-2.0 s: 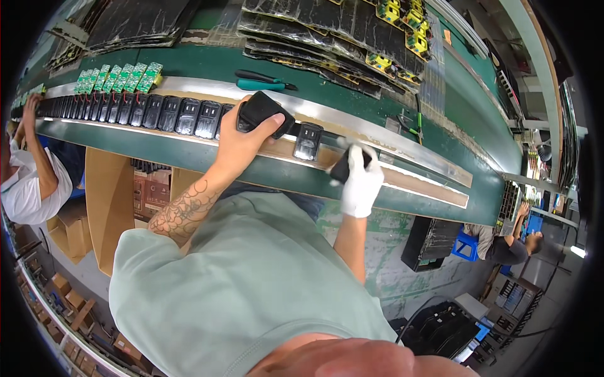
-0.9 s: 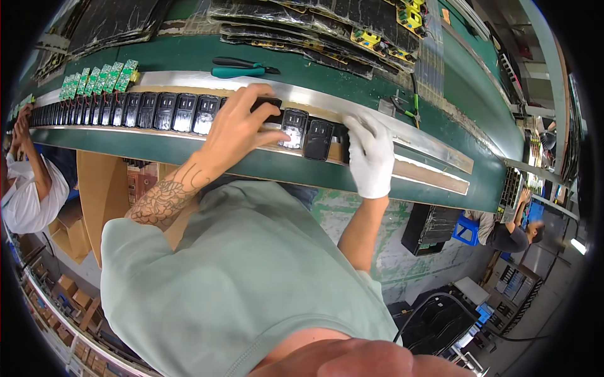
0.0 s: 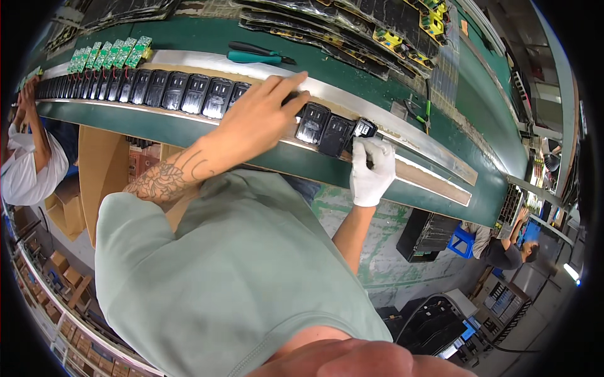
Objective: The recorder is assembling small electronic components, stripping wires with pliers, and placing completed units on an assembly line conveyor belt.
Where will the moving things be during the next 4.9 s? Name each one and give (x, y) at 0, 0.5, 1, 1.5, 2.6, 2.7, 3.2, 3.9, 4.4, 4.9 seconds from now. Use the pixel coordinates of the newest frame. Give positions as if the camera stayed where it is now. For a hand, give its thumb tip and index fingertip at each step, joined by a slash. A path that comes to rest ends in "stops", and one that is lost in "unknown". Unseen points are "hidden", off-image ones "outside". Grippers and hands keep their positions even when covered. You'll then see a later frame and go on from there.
black plastic charger casing: (291, 106) (287, 108) (284, 110) stops
black plastic charger casing: (362, 134) (359, 131) (347, 133) stops
bunch of black charger casings: hidden hidden hidden hidden (160, 184) (160, 185) (146, 177) (251, 173) (262, 185) (257, 194)
left hand: (298, 122)/(307, 89) (317, 124)/(324, 93) (311, 122)/(321, 94) (147, 177)/(140, 173) (171, 190)/(156, 183) (170, 192)/(154, 185) (157, 185)/(147, 189) (267, 198)/(247, 165) (270, 205)/(264, 182) (269, 203)/(261, 195)
right hand: (355, 145)/(357, 141) (345, 133)/(350, 131) (357, 116)/(353, 111) (443, 125)/(425, 125) (438, 137)/(422, 131) (438, 137)/(422, 132) (428, 139)/(412, 133) (238, 192)/(266, 143) (261, 183)/(292, 149) (302, 188)/(319, 165)

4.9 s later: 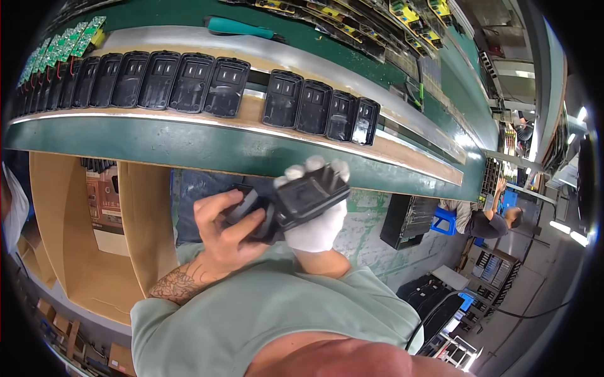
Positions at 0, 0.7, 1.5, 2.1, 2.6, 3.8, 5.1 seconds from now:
bunch of black charger casings: (253, 213) (274, 220) (270, 202) (271, 199) (276, 223) (315, 176) (441, 164)
bunch of black charger casings: (311, 195) (415, 166) (404, 143) (398, 138) (394, 135) (408, 143) (408, 143)
left hand: (268, 221)/(262, 213) (275, 236)/(277, 212) (273, 219)/(275, 196) (273, 218)/(274, 195) (272, 249)/(280, 221) (283, 158)/(321, 151) (310, 175)/(317, 167)
right hand: (319, 196)/(335, 165) (419, 152)/(421, 136) (408, 138)/(420, 114) (404, 119)/(420, 102) (400, 122)/(418, 104) (281, 198)/(322, 165) (437, 150)/(445, 152)

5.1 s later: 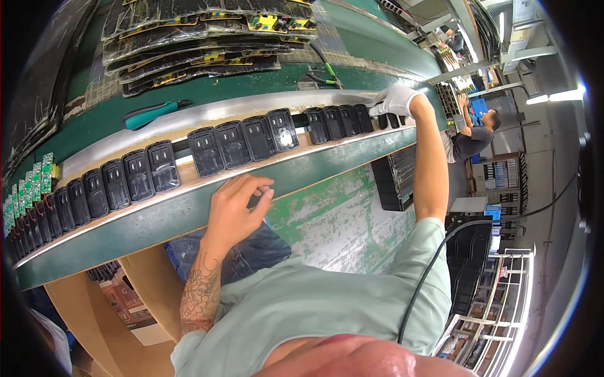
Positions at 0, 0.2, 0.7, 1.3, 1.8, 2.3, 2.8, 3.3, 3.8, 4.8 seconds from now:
bunch of black charger casings: (388, 119) (391, 117) (376, 119) (370, 119) hidden hidden hidden hidden hidden (361, 120)
bunch of black charger casings: hidden hidden hidden hidden (77, 320) (106, 263) (106, 263) (112, 283) (110, 318) (228, 270)
left hand: (267, 196)/(269, 187) (266, 196)/(268, 186) (263, 196)/(265, 187) (287, 247)/(297, 232) (187, 349)/(223, 323) (117, 267)/(106, 270) (121, 266)/(100, 261) (118, 285)/(108, 286) (131, 334)/(111, 300) (224, 292)/(216, 266)
right hand: (375, 110)/(385, 107) (378, 108)/(386, 106) (392, 93)/(398, 99) (385, 109)/(390, 109) (394, 101)/(394, 91) (403, 98)/(402, 94) (404, 83)/(398, 87) (408, 97)/(400, 95) (295, 252)/(266, 234) (407, 128)/(397, 110)

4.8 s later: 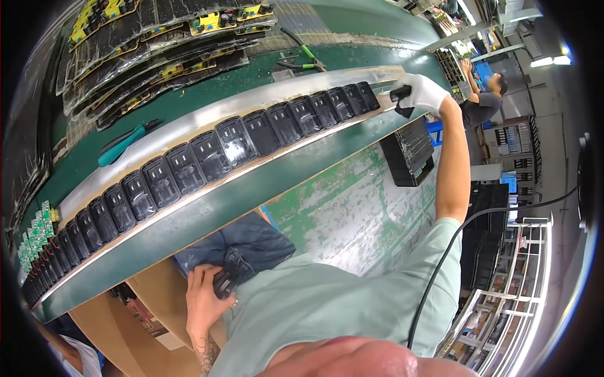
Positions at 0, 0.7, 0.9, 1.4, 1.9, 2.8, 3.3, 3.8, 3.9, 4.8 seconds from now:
bunch of black charger casings: (227, 276) (227, 278) (228, 277) (222, 286) (259, 205) (406, 105) (416, 76) (420, 73) (411, 79) (421, 85)
bunch of black charger casings: (402, 100) (393, 84) (393, 84) (377, 91) (393, 86) (393, 86) (393, 86) (393, 86) (393, 86) hidden
left hand: (230, 295)/(219, 271) (229, 294)/(220, 269) (230, 296)/(220, 272) (231, 308)/(221, 268) (267, 227)/(278, 177) (301, 225)/(307, 208) (260, 213)/(265, 202) (258, 208)/(262, 197) (258, 208)/(261, 197) (276, 190)/(276, 186)
right hand: (405, 102)/(391, 83) (409, 91)/(392, 62) (404, 83)/(393, 62) (377, 83)/(376, 67) (330, 218)/(309, 119) (388, 127)/(410, 122) (404, 84)/(413, 88) (412, 83)/(414, 88) (405, 89)/(409, 91) (422, 77)/(420, 68)

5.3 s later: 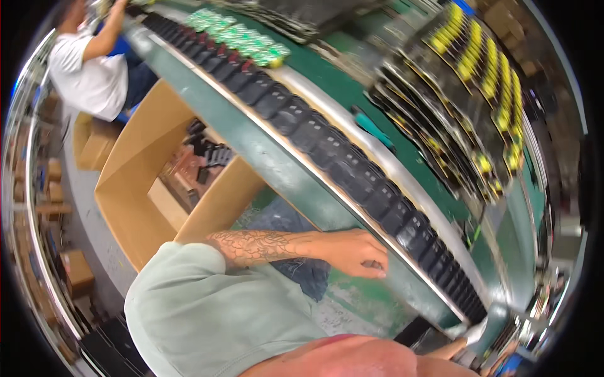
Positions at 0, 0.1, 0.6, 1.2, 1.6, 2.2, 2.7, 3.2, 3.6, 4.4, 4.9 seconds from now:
bunch of black charger casings: (483, 312) (483, 311) (480, 306) hidden hidden (473, 292) stops
teal-handled cutting pliers: (374, 129) (374, 129) (374, 129) (374, 129) (374, 129) (374, 129) (374, 129) (363, 118) (476, 132) (336, 242) (331, 241)
left hand: (379, 272)/(382, 271) (374, 268)/(379, 267) (358, 260)/(366, 261) (343, 225)/(340, 224) (346, 225)/(344, 224) outside (279, 376)/outside (265, 369)/(274, 374) (115, 282)/(116, 271) (328, 155)/(357, 141) (333, 158)/(364, 150)
right hand: (485, 320)/(488, 315) (485, 312)/(489, 309) (479, 304)/(477, 305) (480, 305)/(485, 299) (468, 308)/(478, 302) (469, 293)/(470, 290) (484, 303)/(487, 302) (370, 118)/(380, 94) (450, 139)/(451, 125) (353, 235)/(332, 220) (337, 227)/(320, 223)

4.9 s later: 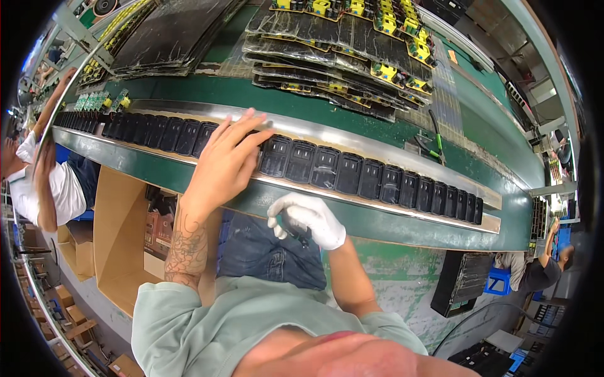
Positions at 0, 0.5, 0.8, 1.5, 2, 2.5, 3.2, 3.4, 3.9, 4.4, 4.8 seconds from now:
teal-handled cutting pliers: (293, 227) (299, 227) (297, 225) (313, 264) (455, 319) (418, 328) (182, 320) (193, 302) (226, 252) (247, 221) (259, 204)
left hand: (250, 152)/(273, 130) (325, 5)/outside (327, 3)/outside outside outside outside outside outside outside outside outside
right hand: (287, 211)/(272, 214) (294, 201)/(275, 208) (295, 201)/(275, 207) (287, 276)/(282, 277) (254, 280)/(261, 252) (207, 258)/(210, 232) (206, 248)/(209, 224) (206, 245)/(209, 221) (190, 232)/(191, 206) (221, 257)/(214, 246) (239, 210)/(242, 215)

